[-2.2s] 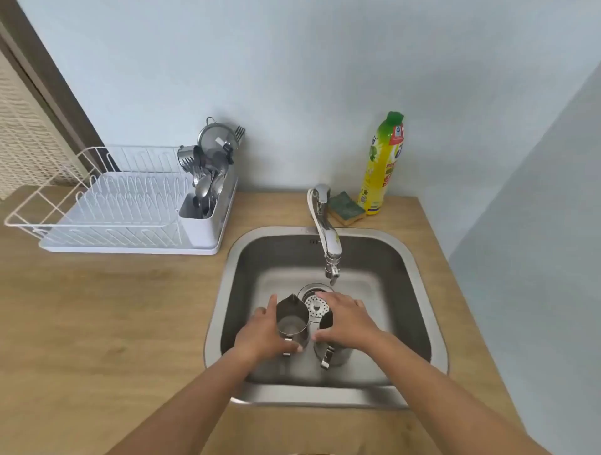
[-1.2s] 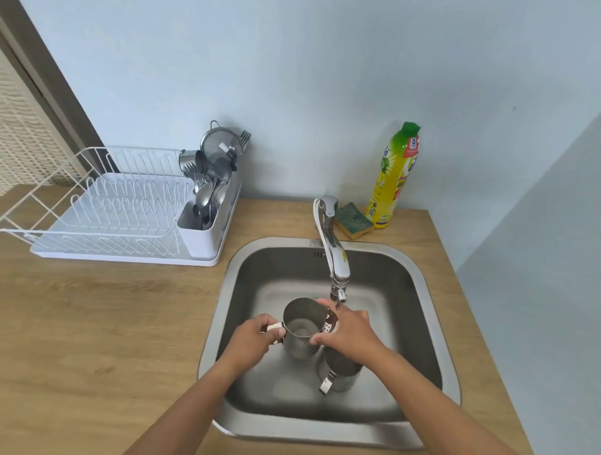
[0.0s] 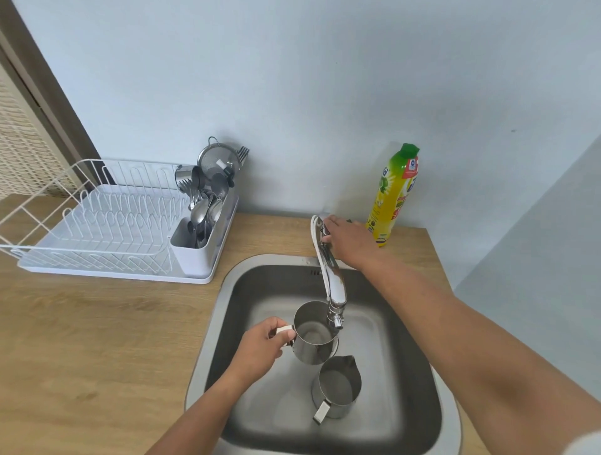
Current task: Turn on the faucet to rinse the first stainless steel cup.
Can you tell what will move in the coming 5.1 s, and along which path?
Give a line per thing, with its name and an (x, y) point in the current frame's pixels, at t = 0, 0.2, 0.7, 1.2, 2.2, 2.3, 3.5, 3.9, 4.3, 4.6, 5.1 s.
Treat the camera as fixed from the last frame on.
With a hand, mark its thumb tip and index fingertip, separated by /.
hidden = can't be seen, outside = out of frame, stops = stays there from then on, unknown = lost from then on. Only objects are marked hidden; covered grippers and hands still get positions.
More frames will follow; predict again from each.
stainless steel cup with handle: (315, 332) (316, 332) (316, 332) (317, 333) (319, 337) (321, 338) (333, 353) (328, 353) (325, 352) (329, 354) (326, 371)
stainless steel cup with handle: (336, 386) (336, 386) (336, 386) (336, 386) (348, 379) (357, 373) (373, 333) stops
left hand: (292, 332)/(290, 338) (292, 332)/(292, 338) (292, 332)/(292, 337) (294, 333)/(294, 338) (295, 337)/(296, 341) (296, 337)/(297, 341) (306, 354)/(307, 356) (302, 353)/(302, 357) (299, 349)/(300, 353) (302, 344)/(303, 348) (300, 342)/(300, 354)
right hand: (326, 235)/(325, 219) (328, 231)/(324, 216) (328, 227)/(324, 215) (340, 233)/(346, 221) (333, 386)/(366, 351) (345, 381)/(377, 344) (324, 381)/(344, 342) (322, 382)/(339, 342) (322, 375)/(337, 340) (326, 367)/(338, 341) (327, 344)/(337, 357)

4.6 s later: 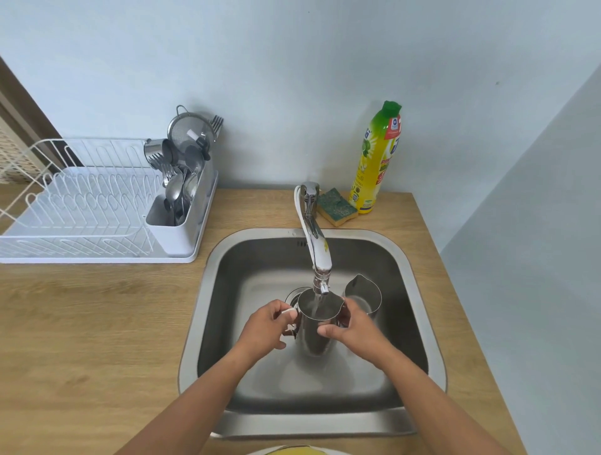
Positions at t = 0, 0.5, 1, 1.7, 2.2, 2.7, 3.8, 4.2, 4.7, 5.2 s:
stainless steel cup with handle: (318, 321) (316, 336) (318, 342) (322, 322) (316, 310) (312, 315) (319, 323) (318, 327) (315, 331) (313, 332)
left hand: (292, 313)/(293, 317) (290, 311)/(291, 323) (291, 313)/(290, 330) (299, 330)/(297, 333) (291, 313)/(288, 315) (288, 315)/(284, 321) (296, 313)/(293, 320) (291, 311)/(291, 318) (285, 307)/(285, 315) (281, 309)/(286, 318)
right hand: (316, 333)/(327, 308) (316, 311)/(327, 323) (316, 306)/(330, 332) (320, 347)/(333, 304) (316, 338)/(325, 298) (317, 339)/(323, 299) (325, 332)/(330, 298) (319, 324)/(328, 297) (318, 310)/(326, 306) (320, 298)/(323, 320)

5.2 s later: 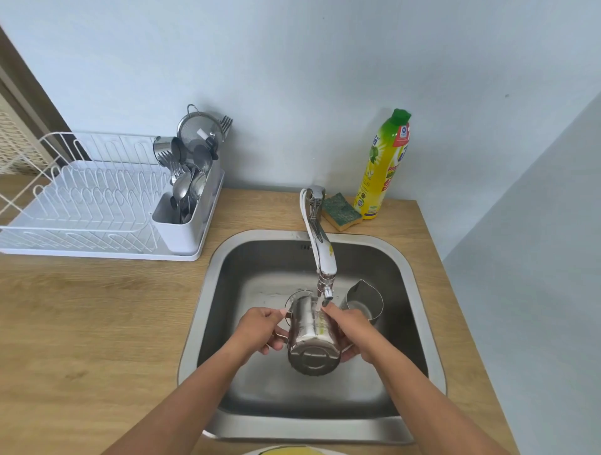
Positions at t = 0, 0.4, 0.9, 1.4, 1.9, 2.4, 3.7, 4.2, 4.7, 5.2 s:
stainless steel cup with handle: (314, 336) (314, 335) (324, 338) (323, 315) (310, 330) (312, 310) (311, 320) (312, 330) (313, 334) (314, 338)
left hand: (283, 311)/(287, 320) (281, 311)/(285, 318) (290, 321)/(295, 325) (289, 324)/(292, 320) (284, 315)/(285, 318) (283, 315)/(283, 317) (282, 315)/(282, 319) (282, 310)/(287, 315) (280, 306)/(285, 310) (282, 312)/(284, 322)
right hand: (322, 303)/(324, 324) (316, 311)/(323, 315) (313, 340)/(335, 301) (318, 341)/(331, 298) (314, 344)/(326, 307) (313, 337)/(324, 292) (316, 338)/(324, 297) (314, 330)/(326, 302) (316, 311)/(327, 318) (324, 302)/(328, 329)

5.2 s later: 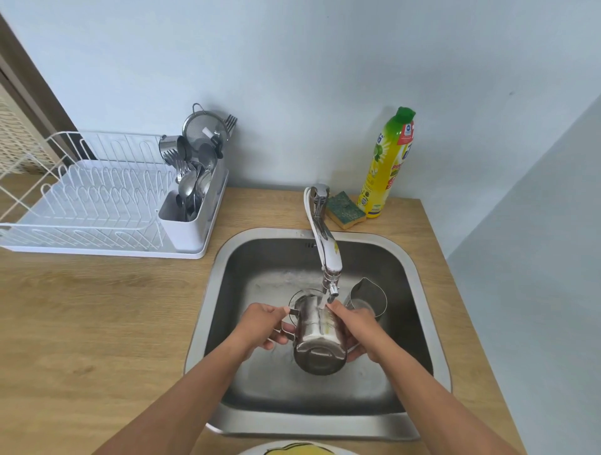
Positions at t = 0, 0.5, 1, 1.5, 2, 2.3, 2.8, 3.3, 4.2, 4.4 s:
stainless steel cup with handle: (319, 335) (319, 333) (331, 339) (326, 314) (313, 301) (294, 321) (316, 315) (316, 316) (319, 325) (319, 322)
left hand: (287, 310)/(289, 320) (286, 313)/(288, 318) (295, 323)/(299, 326) (290, 327)/(293, 319) (284, 319)/(284, 311) (273, 312)/(275, 308) (282, 326)/(285, 323) (284, 319)/(284, 316) (288, 319)/(288, 317) (288, 317)/(289, 315)
right hand: (328, 299)/(332, 326) (324, 305)/(328, 320) (318, 326)/(339, 297) (323, 339)/(335, 289) (319, 331)/(325, 282) (310, 342)/(308, 313) (319, 346)/(325, 301) (321, 336)/(324, 294) (320, 332)/(327, 298) (321, 329)/(328, 296)

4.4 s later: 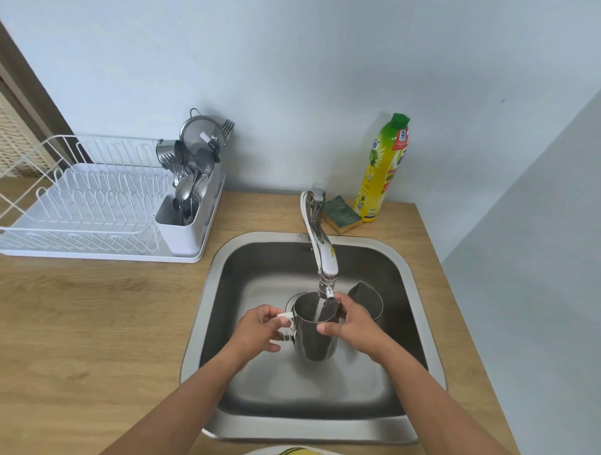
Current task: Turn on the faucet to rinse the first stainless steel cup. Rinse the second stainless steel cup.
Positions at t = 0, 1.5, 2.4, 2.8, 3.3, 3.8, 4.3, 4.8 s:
stainless steel cup with handle: (316, 326) (315, 340) (315, 336) (308, 335) (306, 354) (283, 355) (269, 297) (265, 287)
left hand: (284, 321)/(285, 319) (284, 315)/(283, 330) (287, 333)/(286, 331) (283, 319)/(283, 320) (280, 317)/(278, 333) (267, 312)/(263, 328) (257, 295)/(251, 305) (256, 304)/(251, 308)
right hand: (318, 332)/(324, 300) (321, 305)/(329, 330) (321, 349)/(330, 315) (316, 337)/(327, 310) (316, 314)/(323, 343) (346, 322)/(350, 339) (360, 326)/(370, 335) (363, 331)/(358, 338)

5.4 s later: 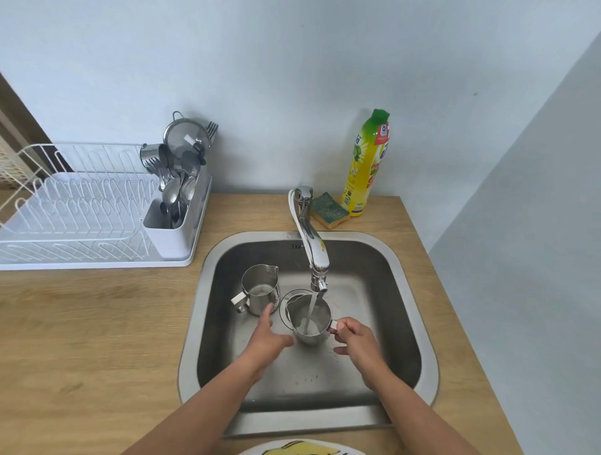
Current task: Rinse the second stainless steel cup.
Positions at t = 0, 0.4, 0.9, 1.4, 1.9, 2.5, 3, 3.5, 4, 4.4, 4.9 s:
stainless steel cup with handle: (309, 318) (318, 320) (316, 316) (313, 323) (314, 327) (311, 330) (332, 343) (321, 305) (311, 299) (301, 311) (319, 345)
left hand: (294, 341)/(274, 306) (313, 348)/(310, 303) (309, 343)/(304, 301) (310, 330)/(305, 310) (310, 297)/(307, 319) (303, 308)/(301, 326) (323, 348)/(321, 336) (319, 333)/(312, 288) (313, 321)/(303, 274) (314, 328)/(294, 287) (323, 344)/(299, 325)
right hand: (339, 326)/(335, 334) (349, 327)/(340, 331) (345, 321)/(338, 325) (341, 317)/(341, 321) (342, 306)/(344, 320) (335, 306)/(337, 318) (341, 311)/(348, 316) (345, 311)/(345, 313) (333, 310)/(330, 313) (323, 320)/(316, 322) (338, 317)/(342, 322)

